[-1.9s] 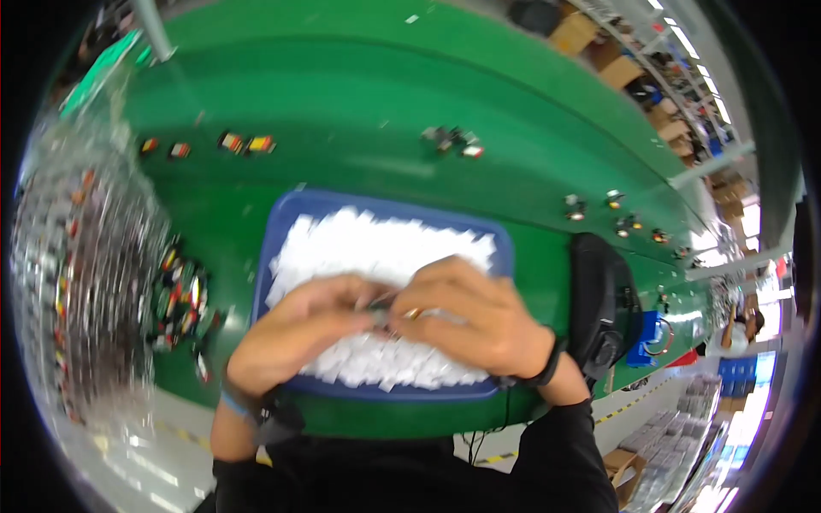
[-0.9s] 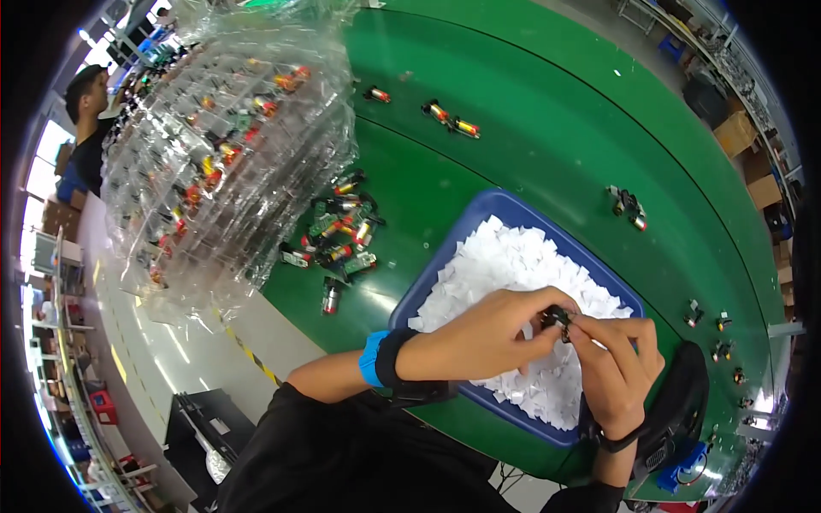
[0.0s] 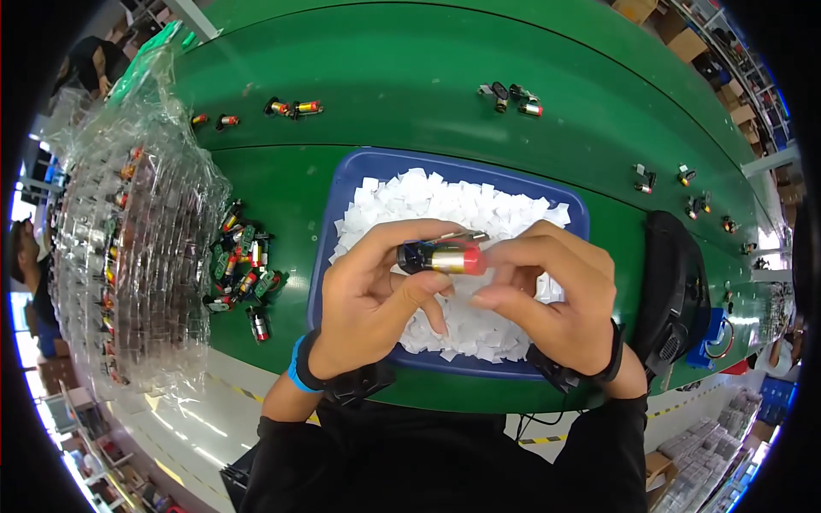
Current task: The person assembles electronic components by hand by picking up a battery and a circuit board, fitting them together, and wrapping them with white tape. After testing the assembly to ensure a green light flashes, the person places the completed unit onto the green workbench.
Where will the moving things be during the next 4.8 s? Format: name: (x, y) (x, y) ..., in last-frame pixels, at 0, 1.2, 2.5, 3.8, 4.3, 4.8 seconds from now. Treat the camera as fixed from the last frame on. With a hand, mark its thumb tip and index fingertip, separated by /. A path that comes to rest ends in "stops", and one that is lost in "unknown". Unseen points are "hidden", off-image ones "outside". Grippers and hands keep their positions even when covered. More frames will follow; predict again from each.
battery and circuit board assembly: (441, 256) (453, 225) (354, 104) stops
battery and circuit board assembly: (496, 96) (496, 96) (487, 224) (471, 256) (491, 289) (481, 273)
left hand: (441, 280)/(444, 226) (461, 245)/(453, 204) (465, 252)/(454, 257) (458, 266)/(459, 253) (463, 290)/(471, 288) (450, 256)/(458, 249)
right hand: (479, 289)/(488, 261) (499, 276)/(484, 253) (497, 264)/(500, 252) (522, 246)/(527, 216) (497, 297)/(498, 262) (499, 297)/(496, 269)

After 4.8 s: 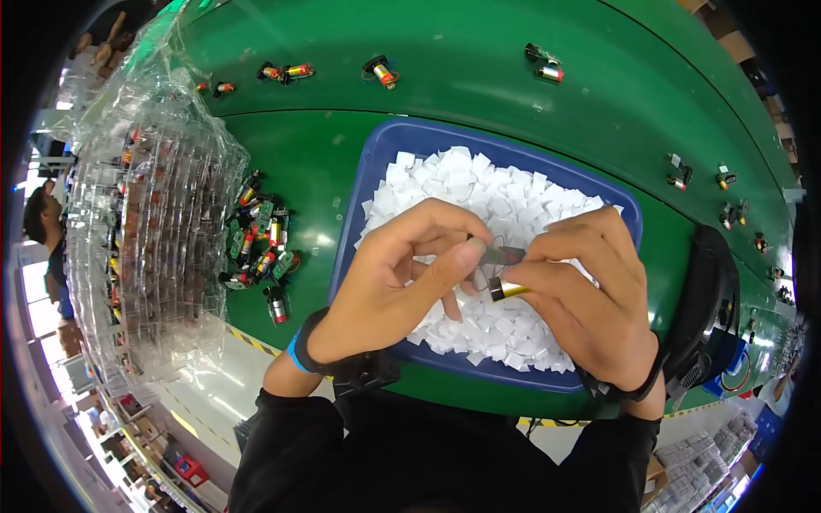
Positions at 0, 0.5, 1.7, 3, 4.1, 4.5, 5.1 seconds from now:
battery and circuit board assembly: (504, 272) (476, 293) (482, 272) (494, 288) (512, 301) (503, 313) (486, 328)
left hand: (470, 255)/(481, 246) (457, 252)/(478, 244) (466, 279)/(504, 233) (480, 303)/(478, 240) (469, 300)/(500, 261) (483, 318)/(499, 268) (479, 324)/(490, 293)
right hand: (520, 302)/(520, 277) (511, 312)/(508, 296) (520, 290)/(517, 283) (504, 331)/(532, 283) (508, 302)/(537, 276) (508, 319)/(542, 294) (502, 336)/(516, 308)

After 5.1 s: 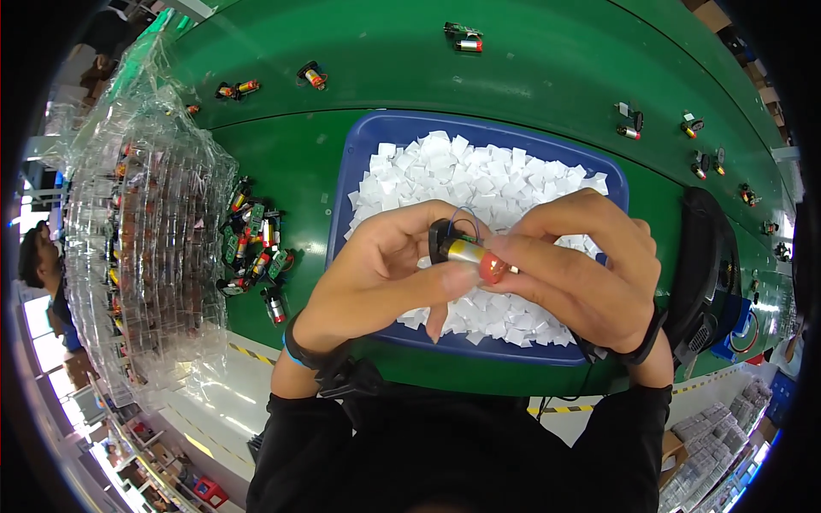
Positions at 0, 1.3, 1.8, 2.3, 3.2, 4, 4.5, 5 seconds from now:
battery and circuit board assembly: (470, 250) (377, 71) (362, 75) (563, 213) (592, 271) (596, 295) (428, 40) (364, 63)
battery and circuit board assembly: (466, 38) (466, 38) (466, 38) (466, 38) (466, 38) (466, 38) (466, 38) (429, 37)
left hand: (467, 265)/(476, 245) (362, 64)/(352, 67) (352, 75)/(342, 62) (507, 184)/(495, 160) (492, 235)/(550, 189) (470, 240)/(548, 212) (409, 59)/(399, 30) (414, 32)/(402, 14)
right hand: (493, 282)/(498, 239) (531, 255)/(537, 224) (535, 258)/(538, 227) (535, 228)/(557, 159) (563, 265)/(559, 185) (564, 284)/(590, 225) (559, 244)/(588, 155) (568, 239)/(584, 172)

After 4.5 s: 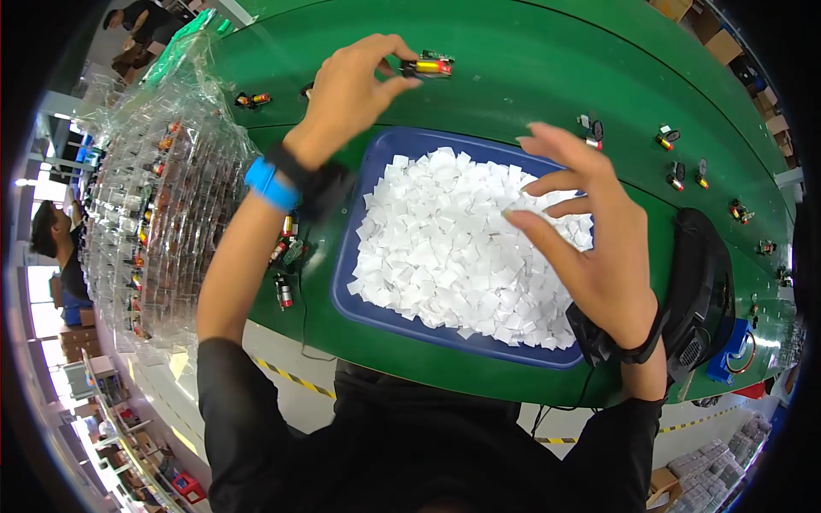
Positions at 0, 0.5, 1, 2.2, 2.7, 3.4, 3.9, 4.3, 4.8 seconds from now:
battery and circuit board assembly: (426, 68) (376, 83) stops
battery and circuit board assembly: (439, 58) (435, 67) (497, 195) (491, 196) (489, 205) (469, 252) (472, 251) (462, 271) (467, 261)
left hand: (414, 83)/(407, 59) (424, 61)/(415, 45) (484, 216)/(481, 178) (471, 240)/(469, 191) (471, 237)/(467, 199) (458, 233)/(474, 240) (462, 243)/(464, 236) (449, 260)/(455, 255) (454, 237)/(474, 233)
right hand: (521, 220)/(534, 143) (531, 219)/(533, 159) (527, 218)/(524, 189) (516, 213)/(521, 197) (545, 212)/(540, 178) (497, 263)/(502, 251) (504, 272)/(503, 247) (477, 288)/(474, 276) (493, 280)/(491, 267)

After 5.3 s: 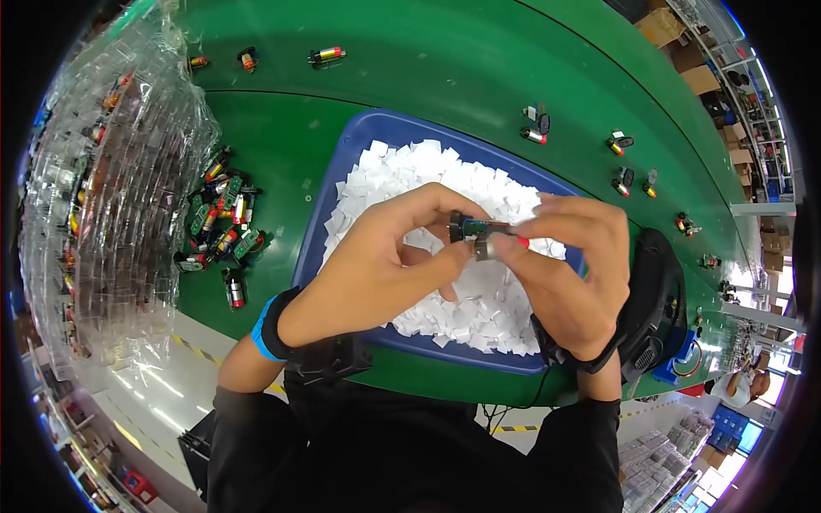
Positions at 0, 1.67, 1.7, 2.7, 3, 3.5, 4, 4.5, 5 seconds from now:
battery and circuit board assembly: (485, 237) (577, 254) (567, 255) (374, 55) stops
battery and circuit board assembly: (232, 189) (232, 189) (232, 189) (230, 178) (418, 203) (523, 218) (533, 230) (538, 258) (546, 246)
left hand: (461, 257)/(482, 218) (471, 258)/(504, 221) (471, 256)/(500, 220) (249, 188)/(238, 155) (433, 210)/(420, 150) (510, 181)/(507, 181) (512, 215)/(514, 189) (513, 255)/(522, 229) (518, 244)/(529, 214)
right hand: (508, 253)/(506, 242) (507, 257)/(511, 233) (506, 256)/(511, 229) (504, 267)/(509, 228) (496, 291)/(499, 258) (528, 251)/(533, 243) (546, 246)/(540, 234) (550, 273)/(543, 259) (558, 261)/(551, 243)

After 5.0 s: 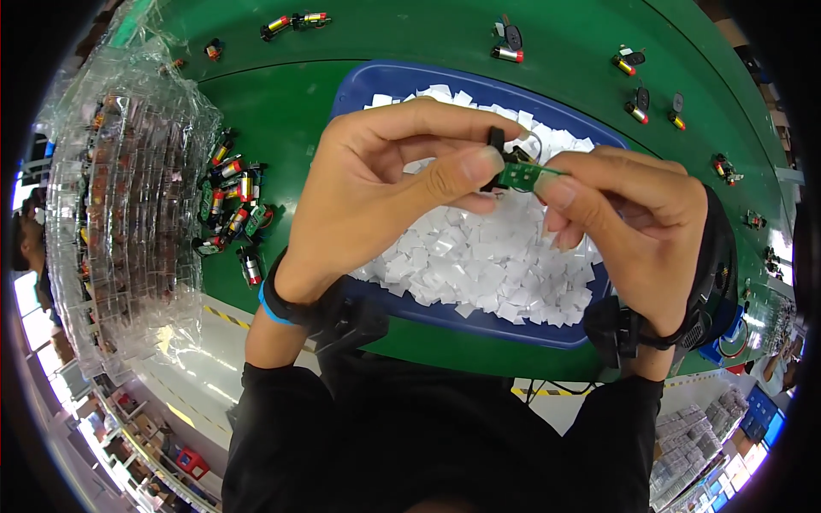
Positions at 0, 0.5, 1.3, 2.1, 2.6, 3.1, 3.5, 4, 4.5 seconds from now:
battery and circuit board assembly: (518, 167) (512, 168) (543, 155) (535, 177) (533, 184) (507, 254) (491, 219) (500, 204) (514, 174)
left hand: (484, 169)/(503, 134) (492, 147)/(507, 128) (503, 224)/(505, 162) (500, 219)/(506, 153) (506, 214)/(506, 159) (496, 222)/(501, 220) (490, 167)/(499, 163) (504, 204)/(529, 172) (513, 216)/(529, 157)
right hand: (549, 188)/(538, 166) (535, 206)/(527, 184) (584, 213)/(568, 167) (561, 207)/(577, 178) (581, 184)/(593, 146) (548, 253)/(554, 230) (529, 248)/(521, 224) (557, 225)/(552, 208) (568, 214)/(592, 181)

